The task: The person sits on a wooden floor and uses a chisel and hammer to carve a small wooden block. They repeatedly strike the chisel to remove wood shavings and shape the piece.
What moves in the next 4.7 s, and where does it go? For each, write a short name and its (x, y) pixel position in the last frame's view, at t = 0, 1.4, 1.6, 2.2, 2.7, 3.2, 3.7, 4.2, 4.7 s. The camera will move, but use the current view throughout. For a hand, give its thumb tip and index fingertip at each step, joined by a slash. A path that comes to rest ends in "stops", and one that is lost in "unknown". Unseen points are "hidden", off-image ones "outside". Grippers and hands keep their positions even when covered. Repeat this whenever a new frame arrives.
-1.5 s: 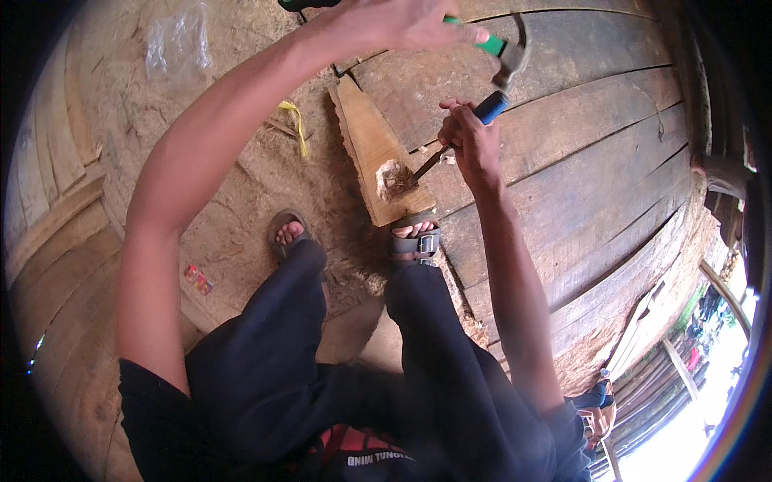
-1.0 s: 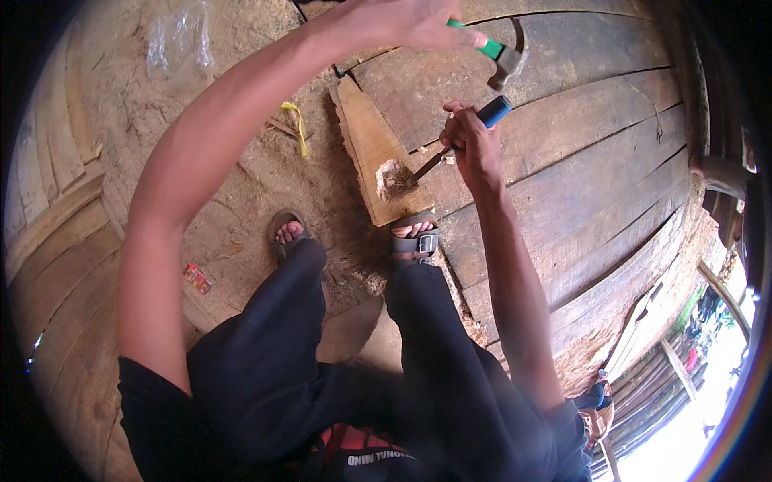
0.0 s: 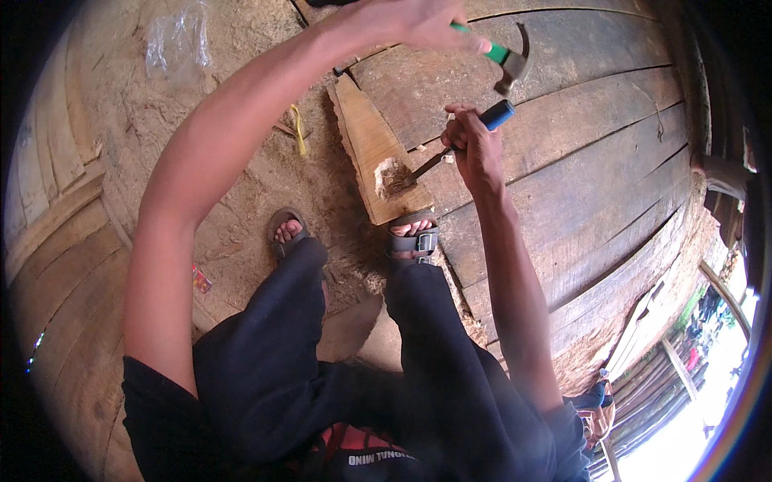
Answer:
green-handled claw hammer: (468, 36) (494, 37) (494, 19) (482, 47) (478, 73) (446, 22) (263, 96) (226, 96) (332, 176)
blue-handled chisel: (462, 141) (460, 142) (460, 142) (463, 146) (464, 150) (472, 152) (427, 128) (393, 106) (463, 198)
left hand: (491, 31)/(439, 20) (502, 43)/(466, 26) (496, 37)/(460, 27) (483, 40)/(462, 26) (490, 78)/(437, 57) (455, 29)/(414, 40) (264, 102)/(270, 109) (231, 108)/(239, 102) (338, 186)/(329, 189)
right hand: (460, 110)/(450, 109) (458, 113)/(448, 113) (457, 112)/(447, 112) (464, 116)/(455, 114) (467, 119)/(458, 118) (477, 124)/(468, 119) (401, 107)/(407, 107) (358, 97)/(358, 94) (446, 191)/(443, 176)

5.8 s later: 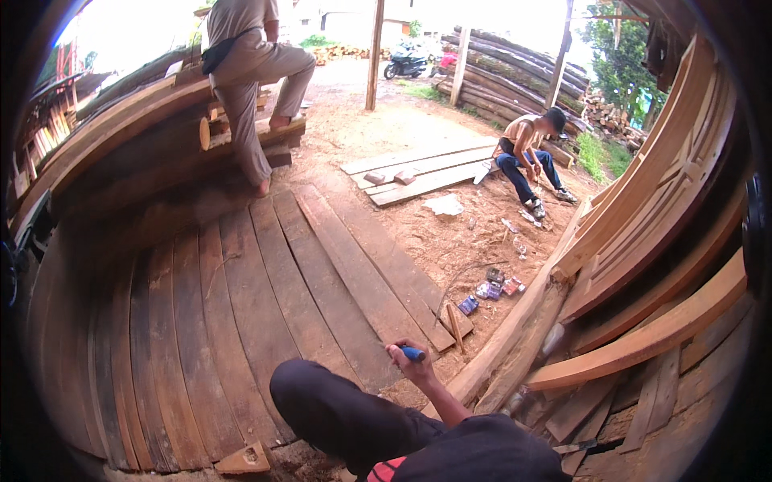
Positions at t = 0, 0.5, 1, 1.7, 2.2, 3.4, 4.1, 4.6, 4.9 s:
green-handled claw hammer: hidden (138, 466) (151, 472) (155, 473) (156, 470) (156, 471) (165, 473) stops
blue-handled chisel: (404, 351) (269, 353) (246, 406) stops
left hand: (138, 444)/(152, 454) (127, 448)/(140, 459) (141, 461)/(153, 474) (142, 461)/(154, 471) (143, 459)/(154, 468) (141, 458)/(152, 464) (146, 458)/(154, 469) stops
right hand: (391, 349)/(389, 349) (246, 354)/(240, 345) (247, 415)/(234, 410) stops

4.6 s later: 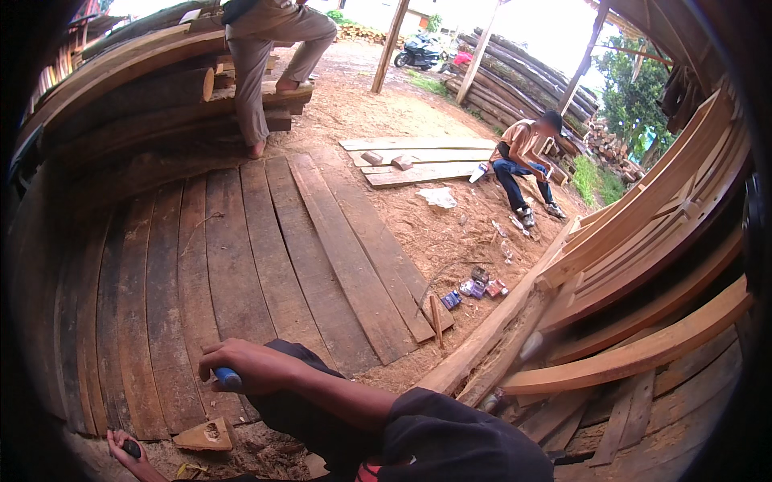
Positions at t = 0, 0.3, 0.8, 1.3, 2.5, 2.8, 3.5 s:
green-handled claw hammer: (124, 445) (124, 444) (125, 445) (124, 445) (125, 445) (125, 445) (134, 381)
right hand: (218, 393)/(208, 379) (217, 394)/(208, 379) (218, 393)/(208, 380) (218, 392)/(210, 378) (218, 391)/(209, 377) (219, 392)/(209, 377) (197, 388)/(195, 364)

